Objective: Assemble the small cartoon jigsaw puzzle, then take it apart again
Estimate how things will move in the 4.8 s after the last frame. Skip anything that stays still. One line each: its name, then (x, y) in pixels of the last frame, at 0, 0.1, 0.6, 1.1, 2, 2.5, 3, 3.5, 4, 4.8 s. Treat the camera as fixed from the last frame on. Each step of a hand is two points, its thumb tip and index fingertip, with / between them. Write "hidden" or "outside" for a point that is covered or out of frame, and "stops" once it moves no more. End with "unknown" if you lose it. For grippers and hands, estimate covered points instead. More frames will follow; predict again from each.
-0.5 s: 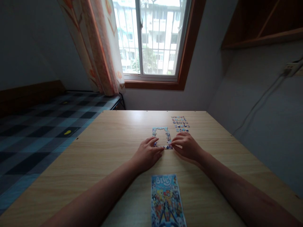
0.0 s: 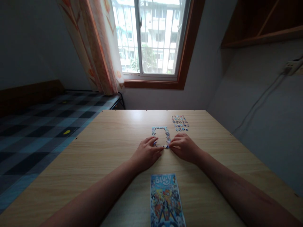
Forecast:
left hand: (160, 153)/(164, 149) (160, 153)/(164, 149) (160, 153)/(164, 149) (160, 152)/(164, 149) (163, 156)/(166, 147) (164, 156)/(166, 147) (153, 143)/(153, 136) (155, 146)/(155, 138) (151, 141)/(149, 134) (141, 135)/(138, 129)
right hand: (170, 147)/(169, 149) (170, 147)/(167, 148) (169, 148)/(166, 149) (168, 147)/(166, 149) (171, 147)/(170, 149) (171, 147)/(170, 150) (172, 145)/(171, 146) (170, 143)/(168, 135) (171, 142)/(169, 133) (177, 140)/(175, 131)

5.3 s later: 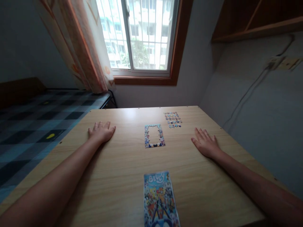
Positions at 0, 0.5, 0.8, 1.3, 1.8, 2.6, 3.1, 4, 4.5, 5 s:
left hand: (114, 126)/(108, 122) (114, 121)/(105, 119) (114, 121)/(105, 119) (107, 123)/(106, 125) unknown
right hand: (192, 138)/(194, 129) (188, 121)/(190, 118) (188, 117)/(189, 115) (189, 118)/(188, 117) (188, 118)/(188, 115) (187, 115)/(187, 114) (183, 115)/(182, 113) (179, 118)/(175, 117) (179, 112)/(178, 112) (186, 116)/(185, 114)

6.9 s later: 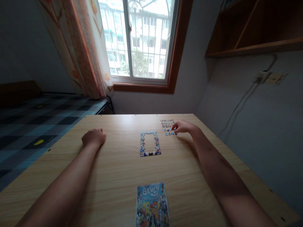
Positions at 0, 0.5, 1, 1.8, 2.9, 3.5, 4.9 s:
light blue puzzle piece: (173, 134) (172, 134) (174, 135) (152, 149) (150, 153) stops
left hand: (103, 132)/(103, 134) (103, 132)/(103, 134) (104, 133)/(103, 135) (145, 150)/(144, 134) (147, 153)/(146, 136) (142, 141)/(141, 132) (142, 140)/(141, 133)
right hand: (175, 133)/(171, 131) (175, 135)/(171, 133) (176, 136)/(174, 135) (153, 151)/(151, 150) (154, 150)/(151, 151) (155, 137)/(153, 139) (180, 131)/(178, 129)

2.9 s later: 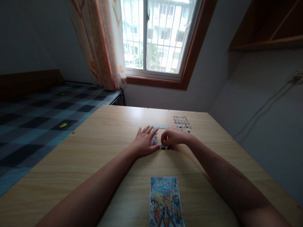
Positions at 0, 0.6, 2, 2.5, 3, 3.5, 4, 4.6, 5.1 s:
dark blue puzzle piece: (189, 132) (189, 132) (189, 132) (190, 132) (190, 130) (188, 133) (165, 141) (163, 139) (157, 143)
left hand: (159, 146)/(158, 129) (155, 134)/(153, 125) (154, 133)/(153, 126) (151, 130)/(150, 123) (152, 130)/(151, 124) (149, 129)/(150, 124) (160, 138)/(161, 138) (162, 140)/(163, 139) (157, 145)/(159, 145)
right hand: (166, 144)/(163, 145) (168, 131)/(166, 133) (193, 128)/(190, 126) (193, 133)/(188, 130) (189, 132)/(189, 131) (187, 133)/(187, 133) (165, 141)/(167, 140) (165, 139)/(166, 138) (168, 145)/(164, 144)

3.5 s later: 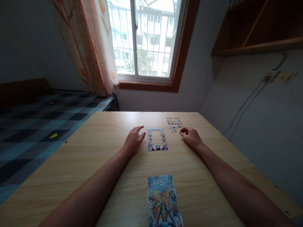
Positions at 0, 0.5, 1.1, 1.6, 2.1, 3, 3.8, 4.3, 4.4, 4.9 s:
dark blue puzzle piece: (180, 132) (159, 141) (157, 140) (152, 145) stops
left hand: (144, 133)/(144, 127) (155, 140)/(155, 140) (157, 141)/(158, 140) (152, 147)/(155, 147) (152, 143)/(153, 140) (154, 142)/(153, 136) (153, 140)/(152, 136) (153, 142)/(149, 134) (153, 142)/(149, 133) (148, 137)/(146, 133)
right hand: (180, 133)/(180, 133) (160, 142)/(162, 141) (159, 140)/(160, 139) (163, 145)/(159, 145) (162, 146)/(159, 146) (162, 147)/(158, 147) (162, 146)/(159, 146) (162, 145)/(159, 146) (162, 145)/(160, 145) (164, 144)/(161, 144)

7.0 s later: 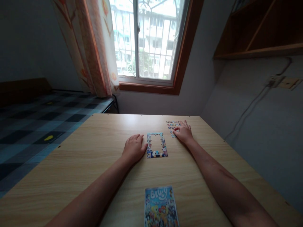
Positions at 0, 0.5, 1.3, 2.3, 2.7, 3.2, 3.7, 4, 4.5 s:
navy and white puzzle piece: (173, 131) (173, 130) (160, 150) (161, 152) (161, 151) (162, 150) (164, 153) stops
left hand: (146, 143)/(144, 136) (145, 144)/(143, 135) (150, 146)/(146, 137) (150, 145)/(146, 138) (152, 146)/(148, 136) (154, 147)/(149, 136) (156, 145)/(151, 135) (155, 145)/(151, 136) (150, 140)/(148, 136)
right hand: (173, 131)/(174, 131) (173, 129)/(174, 129) (163, 151)/(160, 150) (160, 145)/(161, 145) (162, 152)/(170, 153) (160, 151)/(173, 153) (159, 146)/(174, 153) (162, 143)/(173, 153) (169, 151)/(176, 156)

